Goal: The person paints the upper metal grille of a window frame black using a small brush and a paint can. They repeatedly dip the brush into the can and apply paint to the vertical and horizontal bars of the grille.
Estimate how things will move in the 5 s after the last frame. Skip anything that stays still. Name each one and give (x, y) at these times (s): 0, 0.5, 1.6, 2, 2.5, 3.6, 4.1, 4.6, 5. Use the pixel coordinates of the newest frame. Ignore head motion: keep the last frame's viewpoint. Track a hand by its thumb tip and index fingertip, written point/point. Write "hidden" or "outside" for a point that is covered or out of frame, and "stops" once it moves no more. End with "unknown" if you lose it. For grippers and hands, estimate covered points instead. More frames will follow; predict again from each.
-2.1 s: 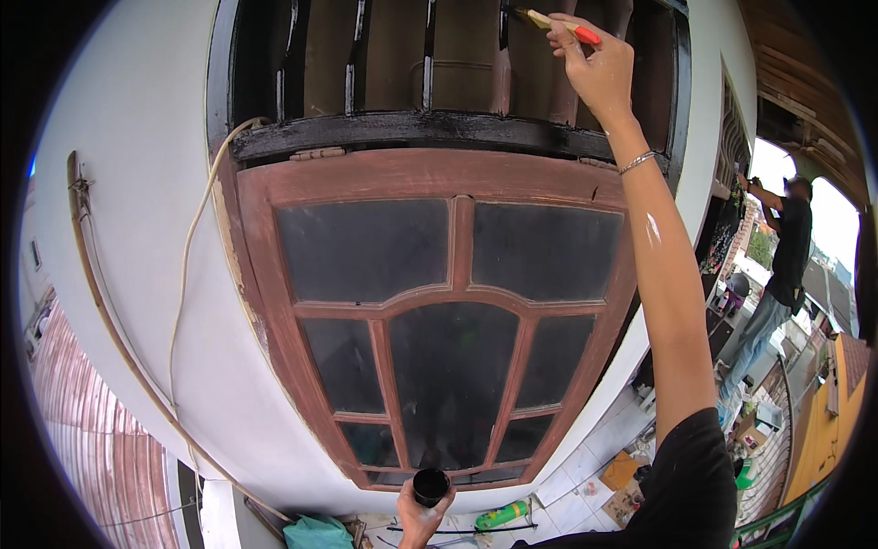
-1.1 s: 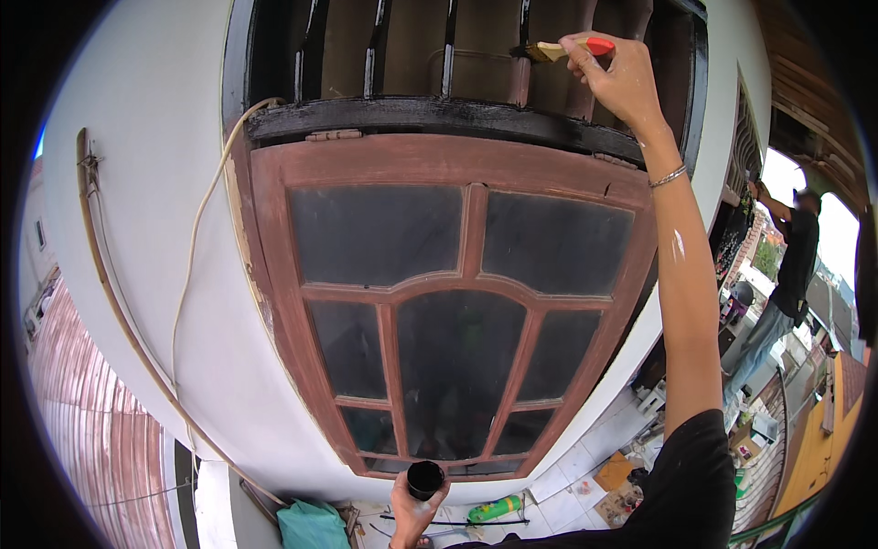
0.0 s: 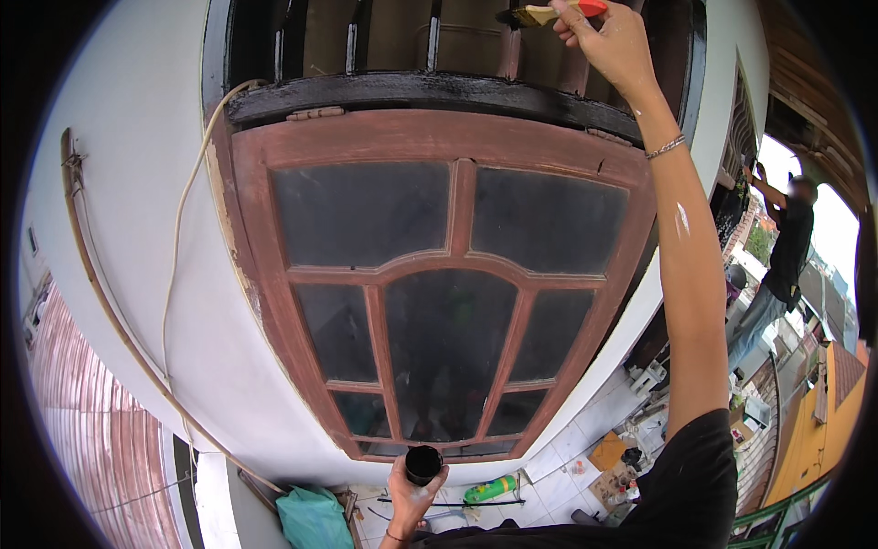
paintbrush with red-tipped wooden handle: (551, 14) (586, 6) (547, 21) (549, 29) (583, 36) (521, 52) (527, 77) (557, 75) (565, 59)
small can of black paint: (423, 467) (424, 468) (437, 467) (429, 458) (438, 457) (435, 463) (427, 465) (418, 464) (400, 458)
left hand: (445, 469)/(426, 460) (448, 470)/(428, 461) (457, 469)/(437, 455) (451, 463)/(434, 452) (459, 465)/(444, 451) (454, 472)/(440, 456) (448, 473)/(433, 455) (439, 471)/(425, 456) (425, 467)/(411, 452)
right hand: outside/(560, 14) outside/(585, 8) (557, 5)/outside (555, 19)/(561, 19) (610, 32)/(599, 39) (507, 52)/(518, 58) (512, 75)/(521, 77) (557, 63)/(564, 64) (561, 63)/(562, 69)

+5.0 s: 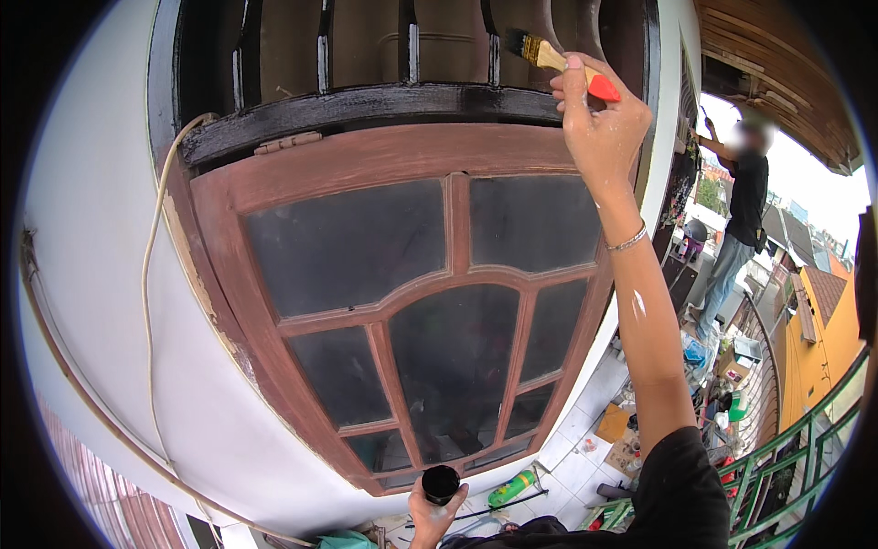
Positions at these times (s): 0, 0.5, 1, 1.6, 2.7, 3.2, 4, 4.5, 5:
paintbrush with red-tipped wooden handle: (558, 62) (554, 91) (547, 70) (549, 97) (553, 42) (611, 152) (653, 439) (597, 435) (566, 434)
small can of black paint: (439, 486) (440, 486) (457, 486) (467, 487) (467, 488) (473, 480) (535, 454) (548, 460) (541, 452)
left hand: (467, 488)/(447, 477) (470, 482)/(451, 477) (484, 479)/(468, 477) (493, 477)/(478, 478) (496, 482)/(474, 476) (499, 480)/(476, 469) (557, 461)/(541, 444) (557, 461)/(540, 445) (544, 455)/(525, 441)
right hand: (558, 67)/(554, 71) (568, 78)/(553, 85) (557, 68)/(545, 69) (561, 86)/(551, 88) (552, 37)/(550, 36) (639, 173)/(627, 161) (677, 438)/(662, 434) (608, 430)/(607, 430) (564, 433)/(568, 428)

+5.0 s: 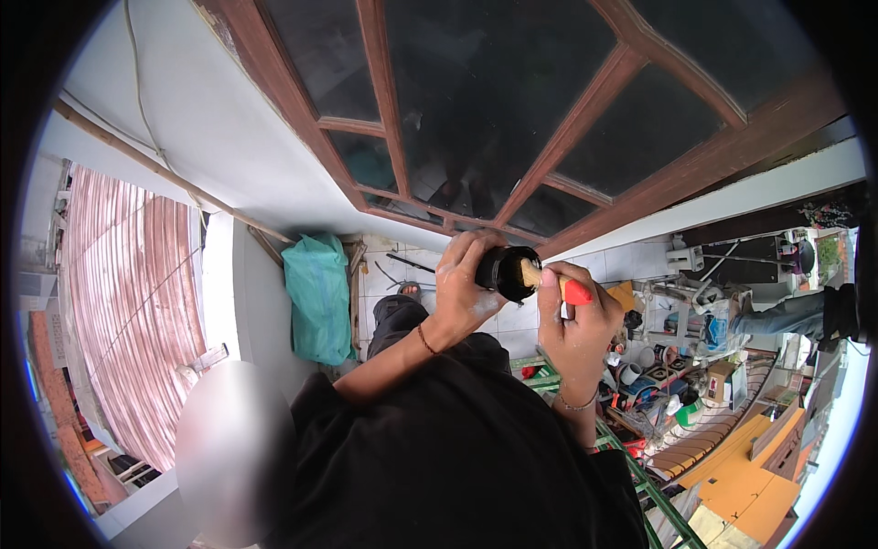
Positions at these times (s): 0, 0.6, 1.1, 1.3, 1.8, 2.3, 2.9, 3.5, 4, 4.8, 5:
paintbrush with red-tipped wooden handle: (543, 279) (556, 266) (542, 271) (536, 267) (540, 236) hidden hidden hidden hidden hidden hidden
small can of black paint: (509, 272) (505, 234) (498, 231) (498, 228) (485, 196) (452, 219) (442, 231) (451, 242) (447, 245) (450, 251) (452, 252)
left hand: (512, 278)/(502, 243) (503, 251)/(492, 212) (498, 248)/(486, 208) (501, 250)/(486, 207) (503, 217)/(481, 185) (471, 238)/(451, 214) (457, 250)/(440, 218) (466, 266)/(448, 232) (463, 268)/(450, 231) (464, 268)/(452, 237) (468, 269)/(454, 239)
right hand: (542, 276)/(552, 274) (561, 283)/(561, 263) (544, 288)/(550, 273) (541, 294)/(540, 277) (557, 296)/(541, 270) unknown

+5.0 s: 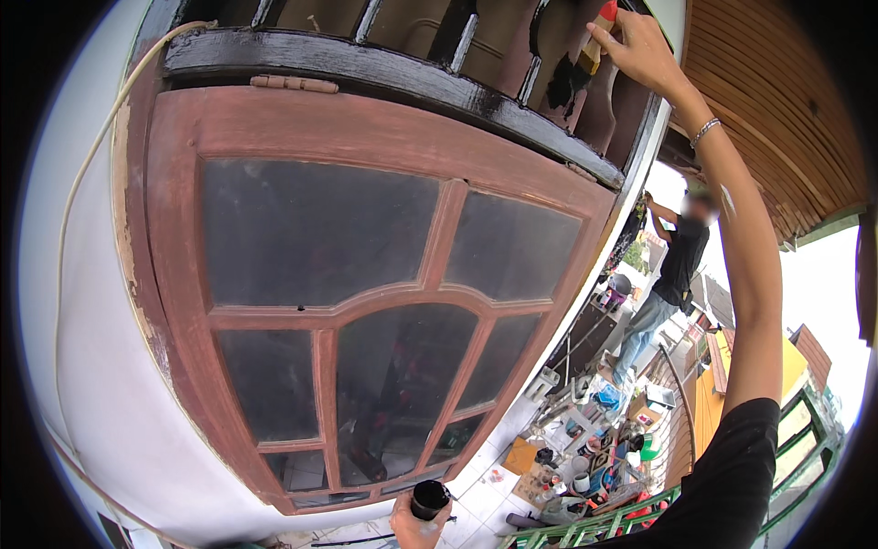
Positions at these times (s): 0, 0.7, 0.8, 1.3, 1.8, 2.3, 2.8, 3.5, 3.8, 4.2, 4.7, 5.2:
paintbrush with red-tipped wooden handle: (594, 47) (599, 43) (576, 48) (614, 63) (627, 112) (622, 126) (624, 124) (642, 130) (614, 122) (622, 137) (608, 142) (591, 156)
small can of black paint: (428, 501) (434, 501) (428, 500) (432, 499) (429, 499) (419, 500) (414, 498) (386, 493) (390, 493) (402, 495) (403, 498) (408, 501)
left hand: (448, 503)/(421, 493) (452, 502)/(427, 491) (450, 501)/(423, 490) (451, 501)/(423, 488) (450, 504)/(422, 489) (439, 504)/(412, 488) (436, 498)/(407, 486) (415, 496)/(386, 478) (417, 492)/(390, 480) (428, 492)/(400, 481) (431, 497)/(405, 486) (433, 499)/(406, 488)
right hand: (587, 26)/(604, 27) (590, 23)/(605, 26) (580, 29)/(594, 37) (617, 44)/(622, 46) (652, 105)/(651, 107) (649, 128)/(643, 128) (646, 120)/(643, 121) (659, 130)/(650, 130) (638, 116)/(633, 118) (644, 131)/(641, 132) (612, 139)/(613, 141) (581, 161)/(594, 158)

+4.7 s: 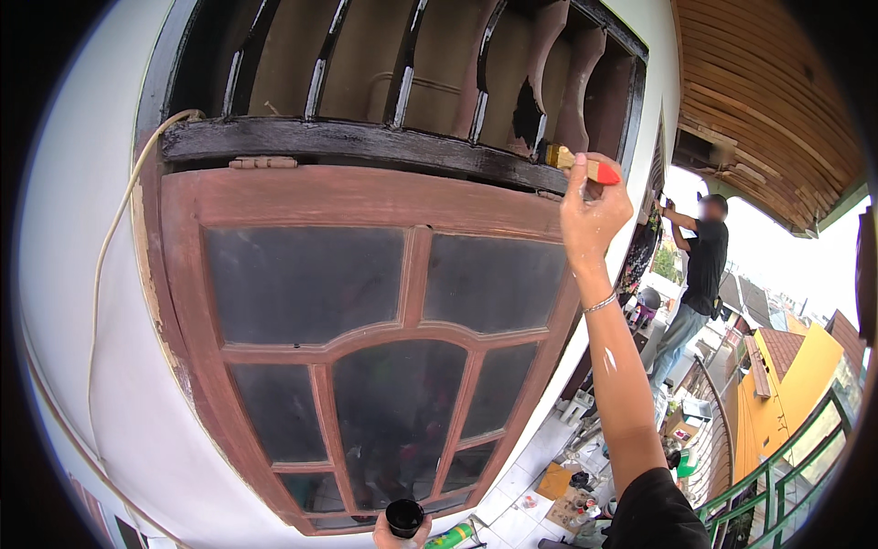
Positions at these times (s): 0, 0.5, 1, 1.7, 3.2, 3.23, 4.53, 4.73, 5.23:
paintbrush with red-tipped wooden handle: (576, 163) (554, 183) (577, 135) (578, 157) (583, 133) (578, 125) (518, 89) (516, 87) (530, 62)
small can of black paint: (403, 519) (408, 522) (397, 515) (406, 518) (431, 530) (433, 529) (442, 515) stops
left hand: (429, 520)/(406, 508) (432, 522)/(408, 510) (422, 522)/(397, 507) (431, 524)/(403, 510) (455, 524)/(429, 517) (457, 523)/(430, 516) (466, 519)/(441, 504) stops
right hand: (579, 160)/(582, 161) (546, 189)/(556, 184) (591, 126)/(590, 123) (591, 158)/(587, 157) (595, 125)/(592, 127) (587, 113)/(586, 116) (510, 84)/(524, 86) (511, 77)/(523, 79) (518, 59)/(529, 58)

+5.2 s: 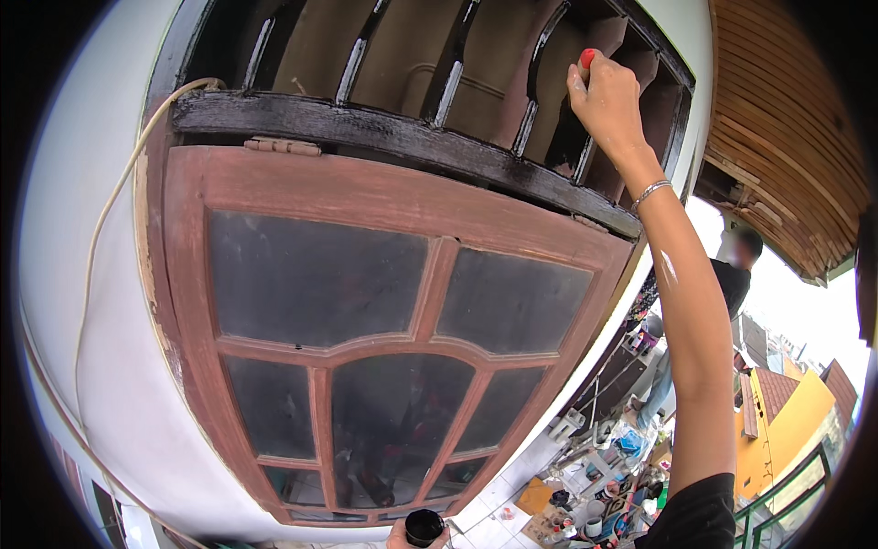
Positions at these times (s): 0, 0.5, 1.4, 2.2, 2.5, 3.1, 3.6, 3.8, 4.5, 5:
paintbrush with red-tipped wooden handle: (583, 75) (567, 115) (564, 118) (574, 136) (560, 143) (566, 131) (574, 122) (597, 106) (598, 81) (580, 70)
small can of black paint: (424, 528) (421, 526) (416, 530) (417, 535) (415, 534) (417, 536) (414, 535) (410, 535) (405, 525) (410, 523)
left hand: (446, 535)/(425, 517) (425, 527)/(421, 517) (435, 538)/(417, 520) (440, 540)/(418, 523) (439, 539)/(417, 524) (440, 541)/(418, 525) (435, 542)/(415, 526) (432, 541)/(413, 526) (428, 534)/(404, 518) (430, 533)/(407, 515)
right hand: (571, 70)/(582, 72) (560, 110)/(574, 112) (557, 112)/(572, 110) (566, 140)/(580, 133) (557, 145)/(565, 136) (561, 131)/(573, 129) (571, 118)/(588, 119) (590, 98)/(608, 103) (596, 63)/(608, 61) (569, 59)/(582, 63)

